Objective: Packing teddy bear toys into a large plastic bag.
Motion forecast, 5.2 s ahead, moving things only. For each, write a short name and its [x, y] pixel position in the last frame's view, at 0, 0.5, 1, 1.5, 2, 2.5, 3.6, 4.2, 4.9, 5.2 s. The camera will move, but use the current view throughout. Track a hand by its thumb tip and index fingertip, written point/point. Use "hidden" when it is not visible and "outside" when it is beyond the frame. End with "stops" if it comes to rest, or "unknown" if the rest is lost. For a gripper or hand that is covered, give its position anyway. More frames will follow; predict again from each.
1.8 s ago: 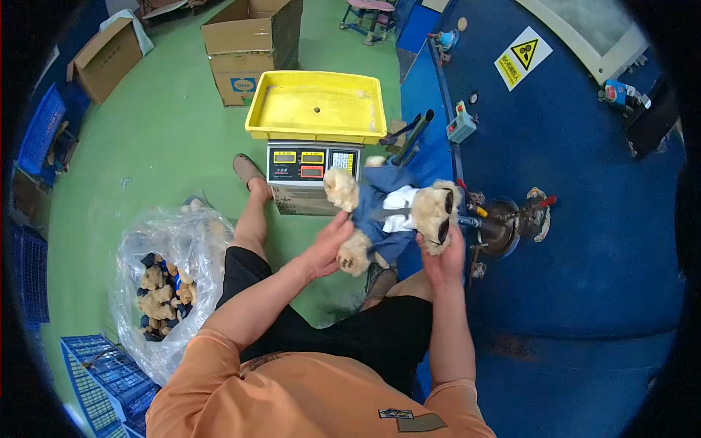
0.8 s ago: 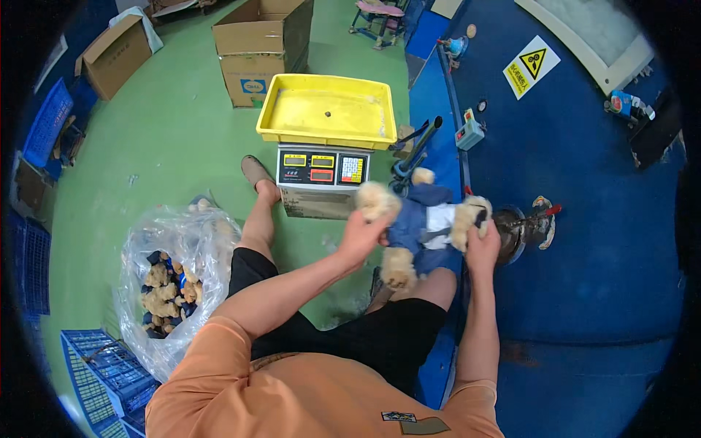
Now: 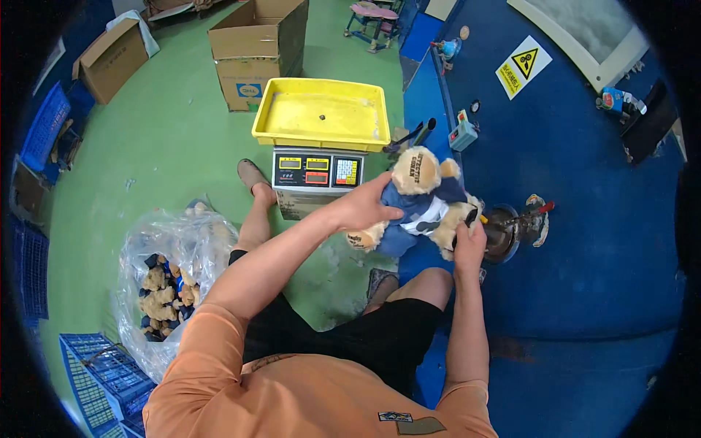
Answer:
cream teddy bear with sunglasses, blue jacket and trousers: [422, 210] [389, 219] [380, 218] [373, 216] [367, 214] [371, 217] [386, 221] [388, 227] [378, 222] [374, 217]
left hand: [399, 214]/[400, 183] [369, 216]/[362, 197] [363, 216]/[356, 206] [354, 209]/[347, 197] [349, 208]/[343, 203] [351, 215]/[344, 208] [379, 210]/[385, 198] [377, 203]/[388, 198] [360, 216]/[370, 206] [358, 188]/[372, 192]
right hand: [460, 223]/[459, 217] [437, 226]/[439, 216] [437, 209]/[435, 201] [430, 208]/[427, 200] [426, 198]/[421, 201] [433, 197]/[426, 203] [415, 206]/[419, 199] [417, 199]/[421, 200] [398, 200]/[405, 205] [399, 187]/[406, 194]

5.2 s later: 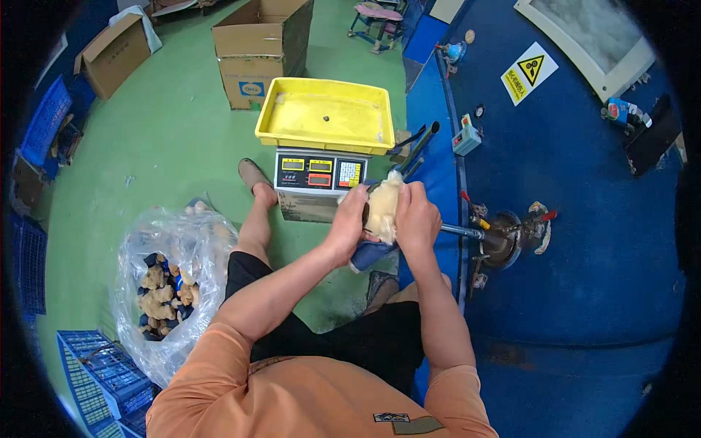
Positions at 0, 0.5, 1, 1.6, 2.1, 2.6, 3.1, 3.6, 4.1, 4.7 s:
cream teddy bear with sunglasses, blue jacket and trousers: [377, 221] [383, 228] [396, 225] [399, 224] [365, 216] [320, 246] [311, 259] [307, 250] [304, 269] [266, 280]
left hand: [362, 192]/[375, 196] [381, 221]/[385, 205] [388, 214]/[393, 198] [391, 215]/[392, 198] [350, 198]/[353, 187] [319, 235]/[326, 221] [257, 250]/[258, 236] [286, 277]/[294, 264] [281, 294]/[289, 272] [264, 281]/[263, 247]
right hand: [403, 192]/[409, 199] [423, 208]/[425, 211] [431, 205]/[432, 207] [434, 202]/[433, 203] [395, 214]/[401, 208] [337, 274]/[334, 250] [332, 269]/[334, 240] [333, 261]/[347, 220] [309, 268]/[311, 228] [307, 286]/[296, 261]

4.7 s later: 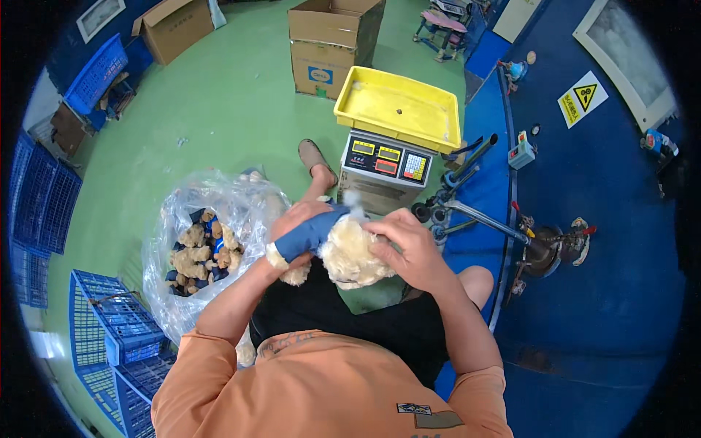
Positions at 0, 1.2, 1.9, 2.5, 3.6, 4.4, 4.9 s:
cream teddy bear with sunglasses, blue jacket and trousers: [334, 243] [311, 238] [188, 233] hidden hidden hidden hidden
cream teddy bear with sunglasses, blue jacket and no trousers: hidden hidden hidden [221, 231] [209, 227] [345, 220] [389, 234]
tuft of white stuffing: [353, 201] [398, 212] hidden hidden hidden hidden hidden
left hand: [329, 245]/[336, 213] [310, 252]/[310, 243] [197, 251]/[202, 251] [172, 299]/[168, 294] [208, 233]/[203, 229] [313, 175]/[337, 168] [375, 224]/[379, 218]
right hand: [375, 254]/[370, 228] [356, 251]/[358, 225] [333, 230]/[329, 229] [362, 253]/[360, 256] [378, 264]/[376, 267] [378, 251]/[398, 229] [415, 226]/[417, 222]

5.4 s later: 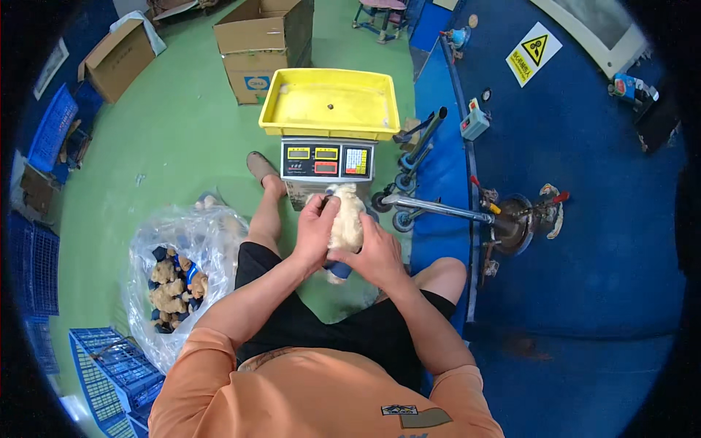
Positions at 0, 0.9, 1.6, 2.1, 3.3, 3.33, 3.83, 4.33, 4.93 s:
cream teddy bear with sunglasses, blue jacket and no trousers: [344, 228] [413, 217] [402, 212] [386, 209] [373, 211] [373, 211] [385, 207] [404, 210] [411, 215]
left hand: [337, 203]/[343, 198] [396, 203]/[392, 198] [388, 200]/[387, 189] [375, 199]/[367, 187] [338, 212]/[332, 199] [339, 213]/[332, 199] [381, 195]/[379, 173] [382, 197]/[389, 187] [395, 209]/[396, 189]
right hand: [342, 244]/[356, 217] [470, 217]/[459, 210] [453, 212]/[446, 202] [451, 200]/[435, 195] [423, 193]/[424, 201] [423, 193]/[424, 202] [416, 195]/[414, 196] [425, 203]/[427, 201] [436, 204]/[437, 208]

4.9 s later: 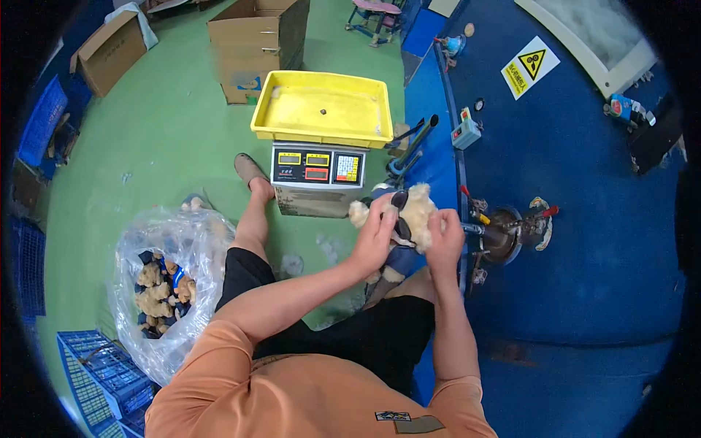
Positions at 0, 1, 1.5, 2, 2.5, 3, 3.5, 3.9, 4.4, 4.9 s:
cream teddy bear with sunglasses, blue jacket and no trousers: [402, 224] [383, 221] [395, 223] [396, 220] [383, 215] [338, 224] [305, 260] [315, 283] [297, 254] [303, 246]
left hand: [387, 220]/[388, 200] [387, 205]/[393, 193] [393, 218]/[392, 195] [384, 199]/[389, 188] [380, 199]/[384, 191] [329, 204]/[331, 190] [276, 241]/[280, 219] [285, 310]/[301, 285] [288, 269]/[288, 255] [294, 257]/[296, 250]
right hand: [428, 215]/[428, 218] [427, 215]/[426, 220] [432, 215]/[432, 221] [425, 212]/[422, 216] [405, 210]/[406, 213] [358, 239]/[362, 222] [317, 273]/[321, 251] [337, 247]/[332, 218] [307, 270]/[305, 246] [314, 262]/[315, 246]

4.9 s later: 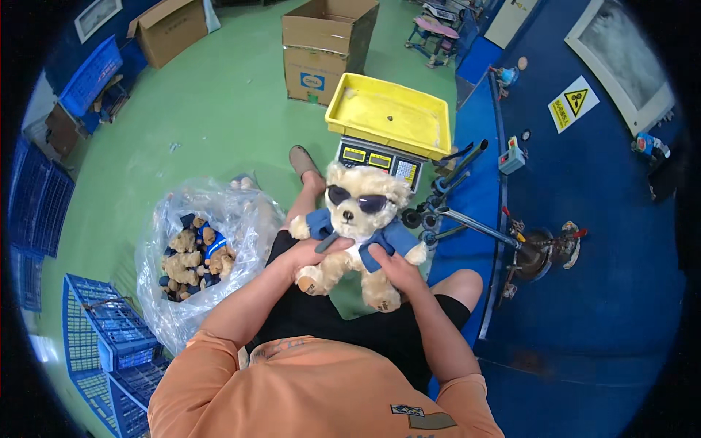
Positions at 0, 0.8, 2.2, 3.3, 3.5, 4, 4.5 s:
cream teddy bear with sunglasses, blue jacket and no trousers: [359, 232] [411, 226] [417, 225] [126, 276] [102, 394] outside hidden
left hand: [349, 241]/[349, 237] [409, 222]/[413, 214] [418, 213]/[430, 198] [136, 272]/[140, 272] [107, 361]/[109, 359] [203, 265]/[202, 262] [227, 268]/[227, 270]
right hand: [370, 247]/[371, 234] [408, 244]/[406, 239] [440, 248]/[470, 223] [367, 270]/[366, 266] [368, 270]/[366, 268] [385, 285]/[385, 282] [398, 303]/[399, 301]

